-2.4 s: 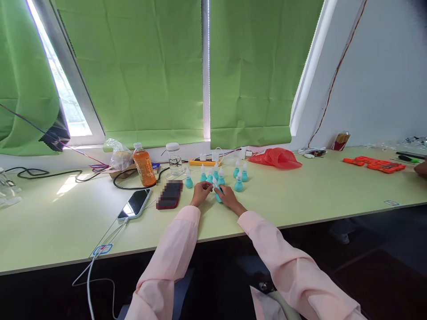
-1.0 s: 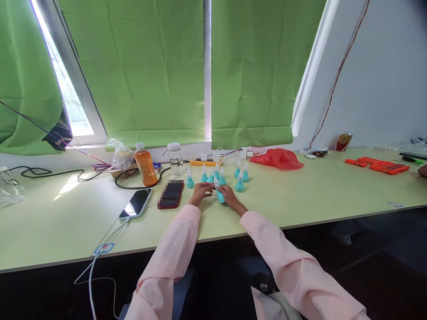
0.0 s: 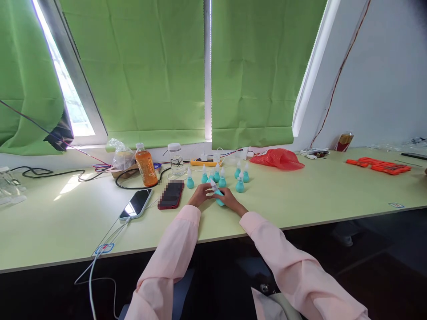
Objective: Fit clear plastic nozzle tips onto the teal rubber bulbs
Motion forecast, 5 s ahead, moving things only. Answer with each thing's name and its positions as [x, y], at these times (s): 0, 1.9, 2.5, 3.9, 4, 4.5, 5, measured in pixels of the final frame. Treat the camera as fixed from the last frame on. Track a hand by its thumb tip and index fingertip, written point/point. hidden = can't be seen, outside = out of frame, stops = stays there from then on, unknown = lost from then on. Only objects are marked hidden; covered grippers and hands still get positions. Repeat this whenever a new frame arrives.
left hand: [212, 183]/[215, 185] [216, 184]/[216, 186] [215, 185]/[215, 187] [209, 184]/[207, 187] [211, 183]/[208, 188] [214, 186]/[213, 188] [212, 184]/[213, 187]

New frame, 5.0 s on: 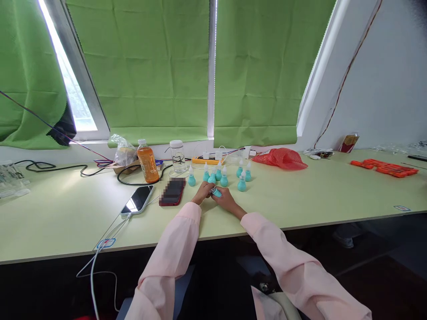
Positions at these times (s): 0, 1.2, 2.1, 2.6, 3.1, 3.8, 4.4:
teal rubber bulb: [217, 193] [225, 184] [224, 186] [222, 187] hidden hidden hidden
teal rubber bulb: [191, 180] hidden [192, 179] [203, 179] [218, 191] stops
clear plastic nozzle tip: [191, 171] hidden [192, 168] [202, 174] [213, 181] [213, 185] [214, 184]
left hand: [214, 182]/[214, 185] [199, 177]/[198, 171] [198, 180]/[197, 171] [210, 178]/[210, 175] [211, 176]/[210, 177] [211, 179]/[211, 181] [212, 186]/[210, 185]
right hand: [213, 194]/[214, 196] [221, 186]/[223, 181] [219, 187]/[222, 180] [215, 190]/[217, 181] [215, 191]/[214, 184] [216, 191]/[213, 185] [218, 189]/[215, 182]

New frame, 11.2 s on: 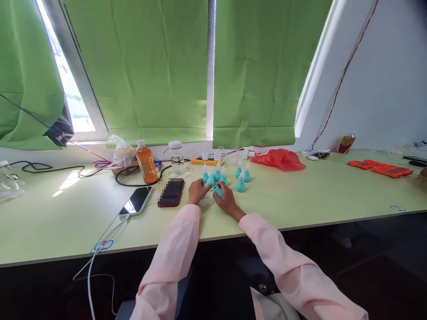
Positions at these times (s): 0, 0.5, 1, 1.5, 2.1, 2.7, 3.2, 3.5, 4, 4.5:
teal rubber bulb: [241, 187] [241, 187] [241, 187] [240, 185] [238, 183] [217, 189] [216, 189] [218, 189] [220, 188] [222, 187]
clear plastic nozzle tip: [242, 177] [242, 177] [242, 177] [242, 177] [227, 181] [212, 185] [210, 185] [212, 187] [217, 183] [219, 182]
left hand: [210, 184]/[206, 186] [211, 189]/[208, 185] [210, 188]/[209, 185] [210, 188]/[208, 186] [209, 185]/[207, 184] [211, 178]/[210, 189] [212, 179]/[212, 185] [211, 181]/[208, 187] [213, 184]/[214, 184] [217, 183]/[218, 186]
right hand: [215, 192]/[215, 186] [215, 191]/[216, 186] [216, 189]/[216, 185] [229, 180]/[232, 171] [237, 180]/[239, 172] [216, 196]/[210, 193] [215, 196]/[210, 193] [217, 194]/[210, 188] [218, 189]/[216, 179] [219, 186]/[219, 177]

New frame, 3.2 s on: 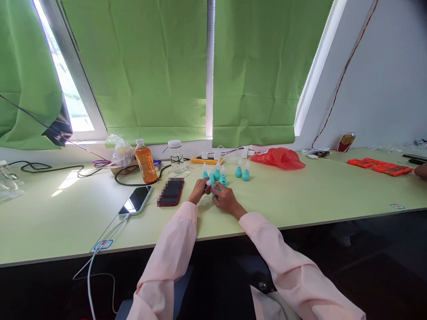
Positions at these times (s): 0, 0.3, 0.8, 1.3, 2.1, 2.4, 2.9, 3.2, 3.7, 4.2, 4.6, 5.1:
teal rubber bulb: [216, 188] [217, 188] [220, 187] [221, 187] [220, 187] [220, 187] [224, 186] [219, 189] [218, 191] [216, 191] [227, 182] [234, 182]
clear plastic nozzle tip: [209, 184] [211, 186] [216, 183] [219, 181] [218, 182] [217, 182] [221, 179] [213, 182] [212, 185] [210, 187] [215, 183] [209, 185]
right hand: [215, 195]/[209, 192] [217, 193]/[209, 188] [218, 188]/[216, 178] [219, 186]/[218, 176] [218, 186]/[217, 178] [217, 186]/[217, 178] [219, 184]/[221, 176] [215, 187]/[213, 181] [212, 191]/[213, 186] [211, 191]/[210, 187] [223, 181]/[226, 177] [234, 179]/[234, 177]

